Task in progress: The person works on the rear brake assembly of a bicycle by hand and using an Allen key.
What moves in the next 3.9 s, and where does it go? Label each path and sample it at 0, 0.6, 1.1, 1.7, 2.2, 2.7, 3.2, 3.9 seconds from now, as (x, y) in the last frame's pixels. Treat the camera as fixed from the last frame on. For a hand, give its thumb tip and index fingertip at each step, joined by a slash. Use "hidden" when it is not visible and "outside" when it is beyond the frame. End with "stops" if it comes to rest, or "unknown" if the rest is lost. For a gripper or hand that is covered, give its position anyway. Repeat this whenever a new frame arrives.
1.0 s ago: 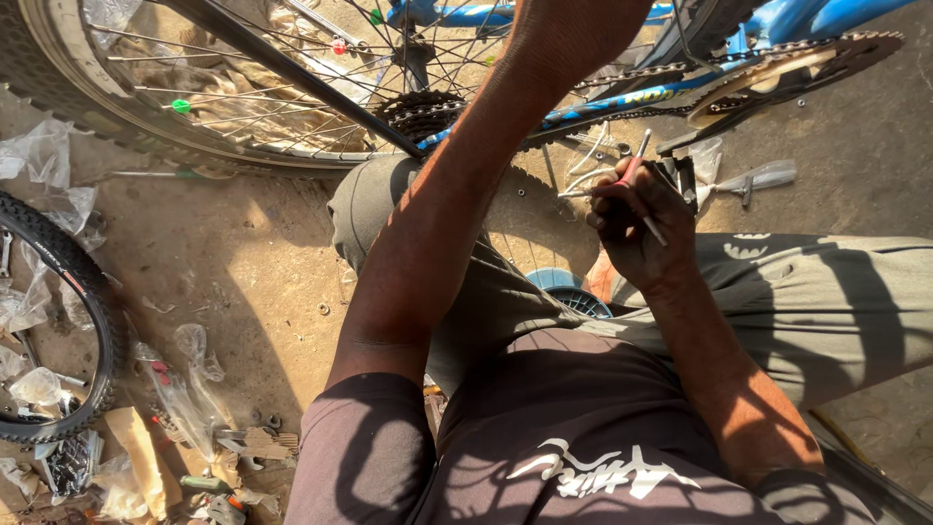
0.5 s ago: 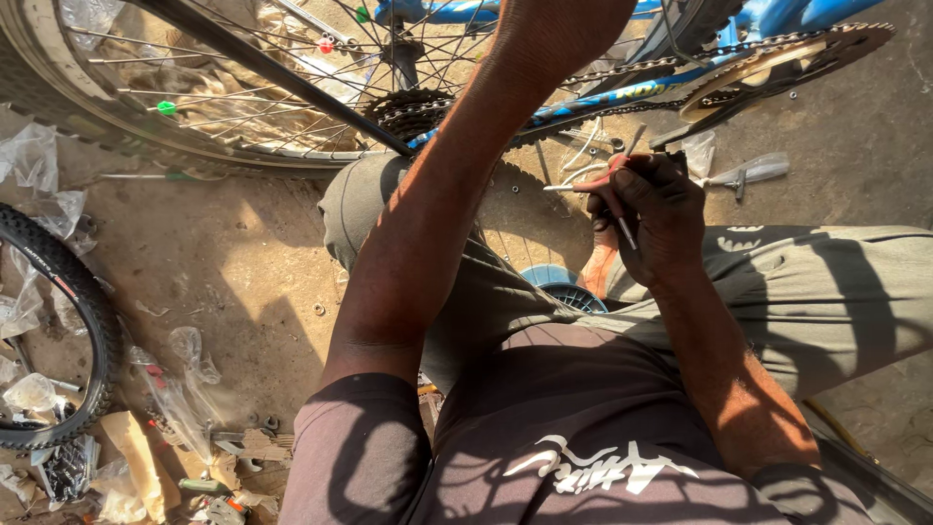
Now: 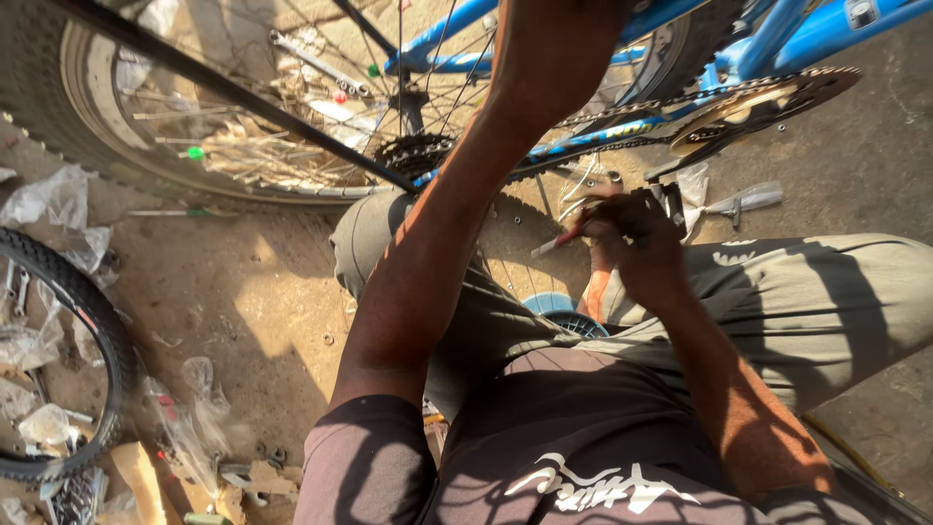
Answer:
red three-way Allen key: (586, 225) (646, 114) (652, 93) (656, 93) (654, 95) (645, 101) (640, 101) (650, 92)
left hand: outside/(613, 0) outside outside outside outside outside outside outside
right hand: (589, 228)/(582, 210) (619, 124)/(645, 69) (656, 99)/(653, 66) (672, 91)/(635, 25) (731, 100)/(645, 90) (583, 199)/(600, 187) (577, 138)/(649, 90) (730, 107)/(627, 86)

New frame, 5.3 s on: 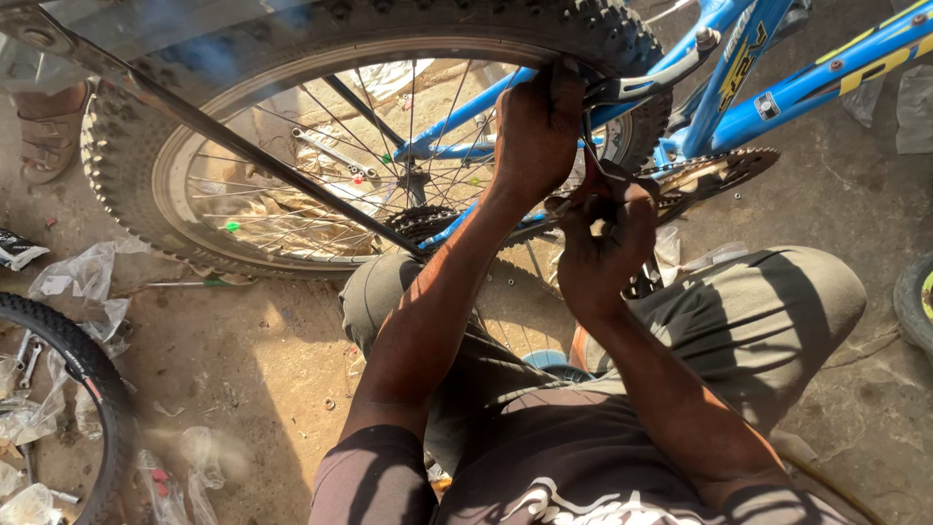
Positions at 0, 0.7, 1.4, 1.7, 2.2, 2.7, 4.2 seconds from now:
red three-way Allen key: (595, 178) (595, 163) (605, 177) (586, 283) (738, 147) (718, 113) (733, 130)
left hand: (572, 68)/(571, 105) (569, 75)/(568, 98) (576, 75)/(583, 93) (607, 135)/(610, 102) (613, 104)/(601, 90) (265, 262)/(295, 263) (283, 281)/(296, 281)
right hand: (560, 197)/(591, 192) (546, 180)/(582, 123) (572, 195)/(604, 139) (552, 269)/(550, 230) (709, 119)/(720, 94) (684, 76)/(691, 72) (700, 85)/(687, 72)

